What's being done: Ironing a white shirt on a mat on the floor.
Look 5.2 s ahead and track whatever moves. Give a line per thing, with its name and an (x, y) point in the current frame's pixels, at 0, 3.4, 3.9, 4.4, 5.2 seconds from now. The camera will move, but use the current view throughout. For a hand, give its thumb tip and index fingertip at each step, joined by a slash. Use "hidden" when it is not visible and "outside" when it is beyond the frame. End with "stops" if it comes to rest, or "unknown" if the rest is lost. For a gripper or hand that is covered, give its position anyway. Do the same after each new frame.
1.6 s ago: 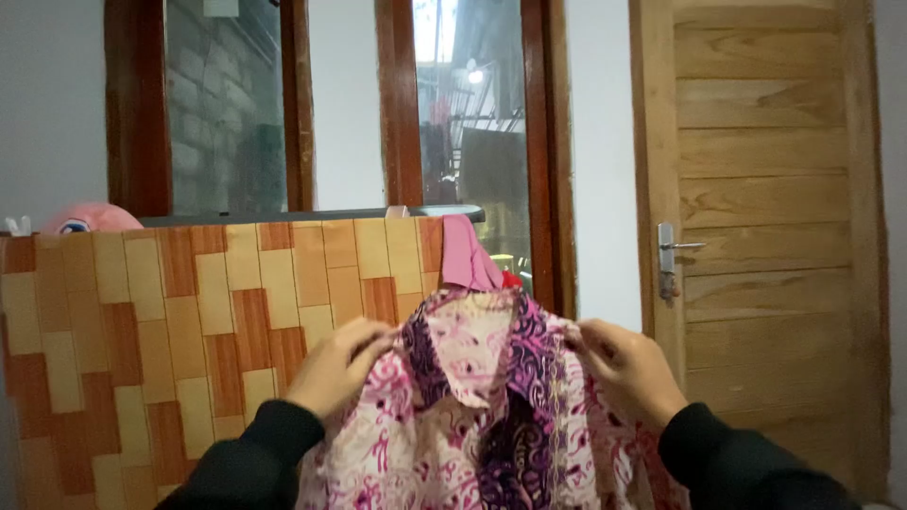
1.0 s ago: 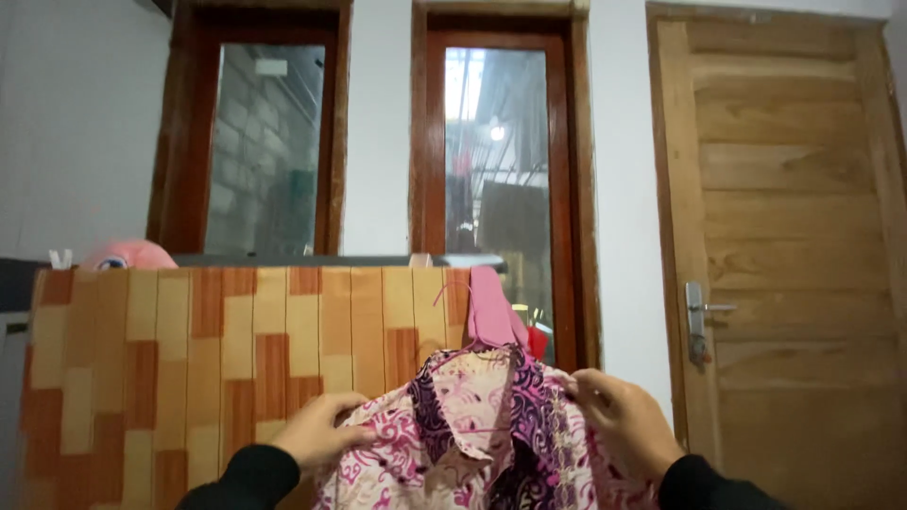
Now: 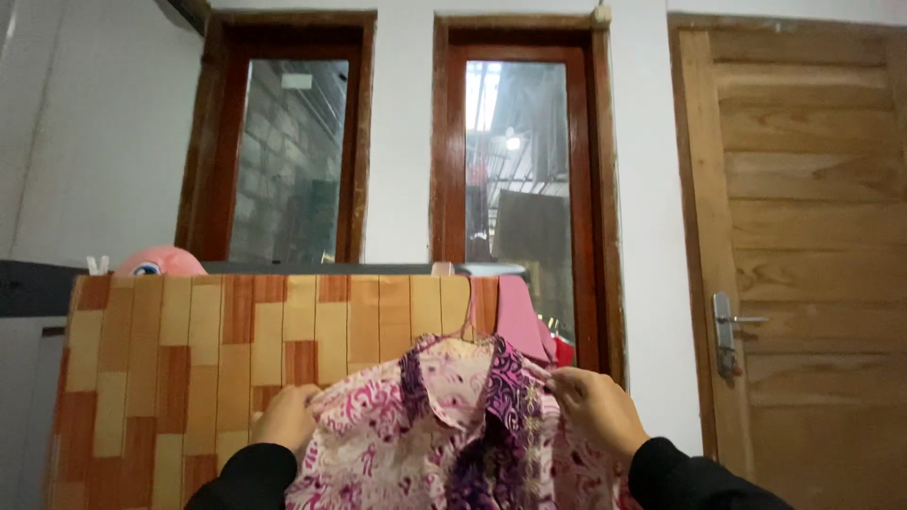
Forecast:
pink and purple patterned shirt with hanger: (456, 465) outside stops
right hand: (552, 385)/(551, 378) outside outside outside outside

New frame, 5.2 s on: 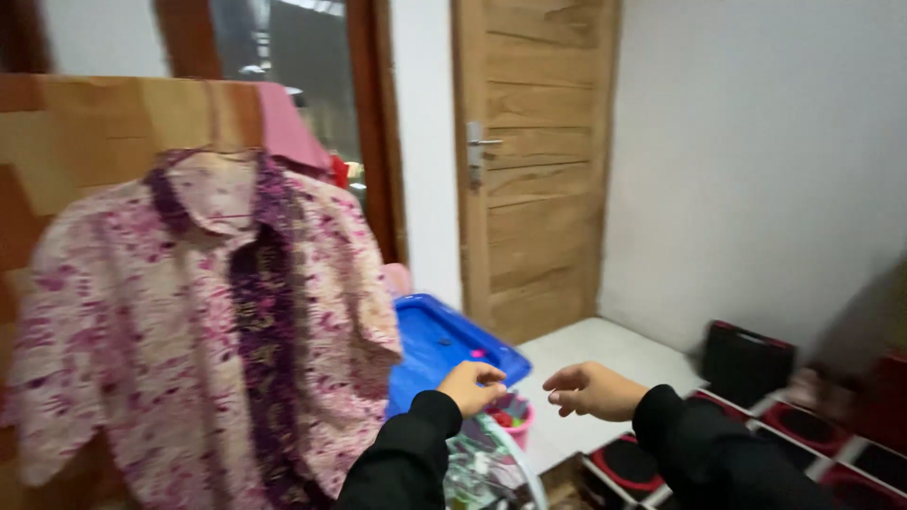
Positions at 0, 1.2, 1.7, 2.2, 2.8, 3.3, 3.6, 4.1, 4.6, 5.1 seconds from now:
left hand: (503, 391)/(502, 380) outside outside unknown
right hand: (554, 399)/(547, 394) outside outside unknown

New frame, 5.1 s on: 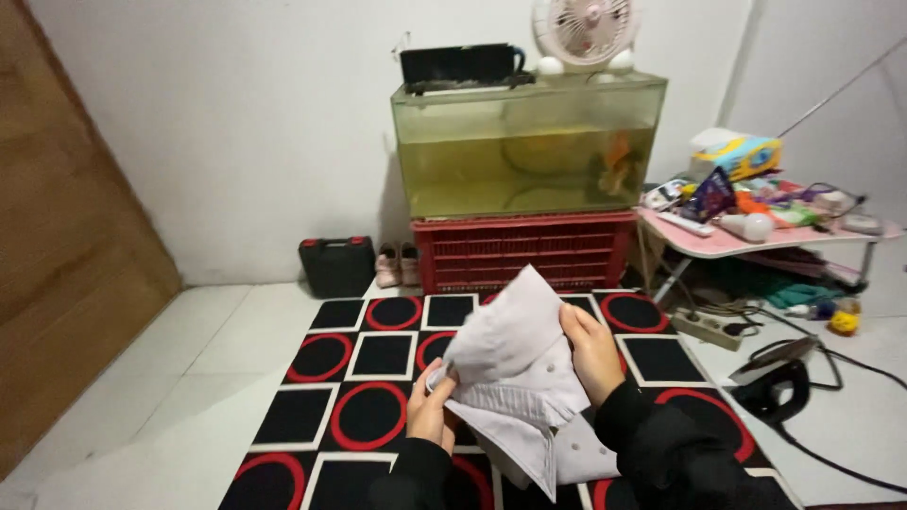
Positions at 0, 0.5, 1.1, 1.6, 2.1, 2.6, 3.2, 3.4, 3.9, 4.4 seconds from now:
white collared shirt: (519, 380) (525, 416) (539, 408) (545, 408) (549, 410) (543, 408) (589, 352) (635, 346) (563, 461) (554, 459)
left hand: (452, 378)/(444, 358) (460, 405)/(455, 399) (507, 395)/(503, 385) (548, 409)/(533, 398) (520, 417)/(514, 391) (484, 370)/(481, 359) (451, 275)/(449, 270) (454, 239)/(455, 228) (480, 400)/(465, 397) (464, 397)/(461, 391)
right hand: (565, 309)/(547, 309) (568, 386)/(562, 383) (563, 423)/(571, 396) (584, 413)/(580, 409) (593, 384)/(590, 378) (617, 380)/(614, 364) (708, 259)/(702, 260) (804, 209)/(786, 204) (634, 387)/(641, 397) (625, 392)/(625, 397)

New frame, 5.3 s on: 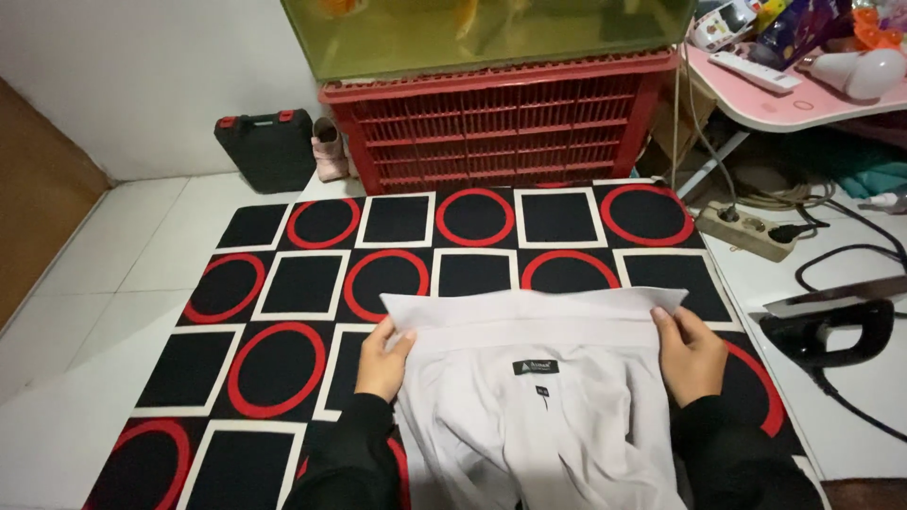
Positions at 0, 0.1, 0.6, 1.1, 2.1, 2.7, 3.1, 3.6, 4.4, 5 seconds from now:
black electric iron: (836, 331) (836, 331) (836, 331) (836, 331) (836, 331) (836, 331) (836, 331) (836, 331) (828, 328) (787, 254)
left hand: (413, 336)/(410, 315) (411, 346)/(405, 323) (426, 352)/(415, 336) (411, 342)/(391, 311) (500, 375)/(512, 335) (491, 366)/(492, 330) (468, 356)/(471, 323) (460, 354)/(455, 323) (458, 356)/(446, 332) (458, 352)/(447, 329)
right hand: (653, 316)/(661, 312) (651, 322)/(659, 323) (658, 326)/(674, 315) (653, 328)/(642, 314) (570, 361)/(559, 328) (577, 356)/(577, 317) (561, 329)/(572, 297) (578, 335)/(581, 304) (827, 347)/(857, 353) (783, 266)/(796, 271)

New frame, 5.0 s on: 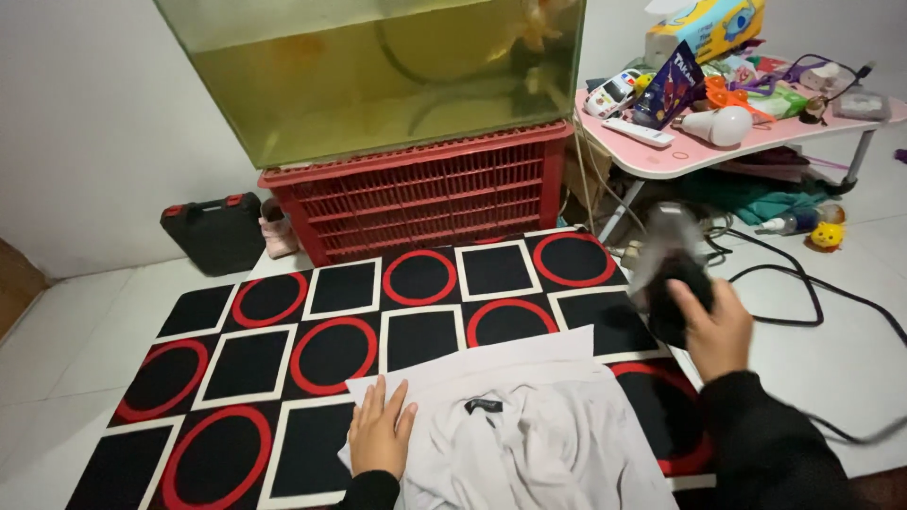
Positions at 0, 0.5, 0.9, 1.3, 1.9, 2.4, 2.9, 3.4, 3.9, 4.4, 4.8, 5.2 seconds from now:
black electric iron: (672, 276) (561, 359) (516, 362) (443, 380) (372, 391) (373, 391) (489, 373) (582, 349) (514, 362) (390, 396) (375, 383) (454, 386)
left hand: (412, 406)/(401, 386) (378, 416)/(353, 403) (366, 409)/(357, 396) (359, 418)/(345, 399) (327, 434)/(309, 425) (321, 435)/(307, 429) (359, 421)/(349, 420) (355, 419)/(349, 421) (353, 421)/(348, 422) (294, 409)/(296, 410) (307, 408)/(311, 407) (327, 404)/(328, 405)
right hand: (673, 287)/(686, 290) (545, 358)/(569, 335) (506, 363)/(531, 339) (443, 377)/(470, 350) (372, 393)/(399, 365) (377, 391)/(400, 366) (486, 369)/(509, 346) (571, 340)/(597, 321) (505, 365)/(528, 340) (390, 401)/(412, 372) (366, 382)/(392, 361) (448, 381)/(471, 357)

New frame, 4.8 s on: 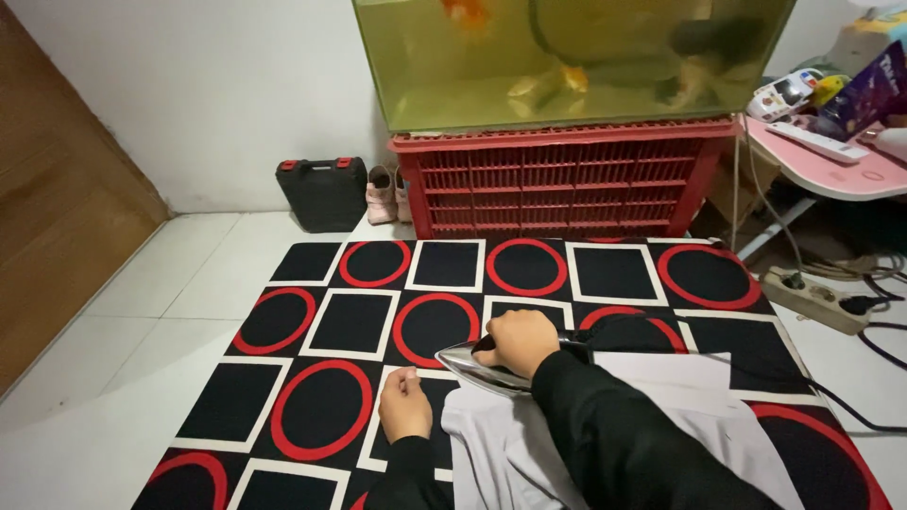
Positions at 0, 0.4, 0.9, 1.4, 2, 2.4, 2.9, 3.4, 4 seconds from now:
white collared shirt: (546, 450) (546, 450) (546, 450) (546, 450) (546, 450) (546, 450) (546, 450) (619, 435) (641, 439)
black electric iron: (503, 364) (593, 385) (740, 396) (763, 390) outside (902, 401) outside stops
left hand: (408, 373)/(409, 373) (427, 373)/(425, 374) (452, 381)/(444, 377) (459, 394)/(448, 377) (454, 395)/(445, 383) (454, 397)/(444, 383) (453, 390)/(441, 380) (478, 380)/(471, 360) (470, 359)/(461, 340)
right hand: (477, 360)/(504, 344) (567, 377)/(591, 357) (705, 383)/(735, 368) (729, 374)/(761, 359) outside outside (843, 390)/(851, 398) (703, 397)/(714, 379) (729, 390)/(730, 376)

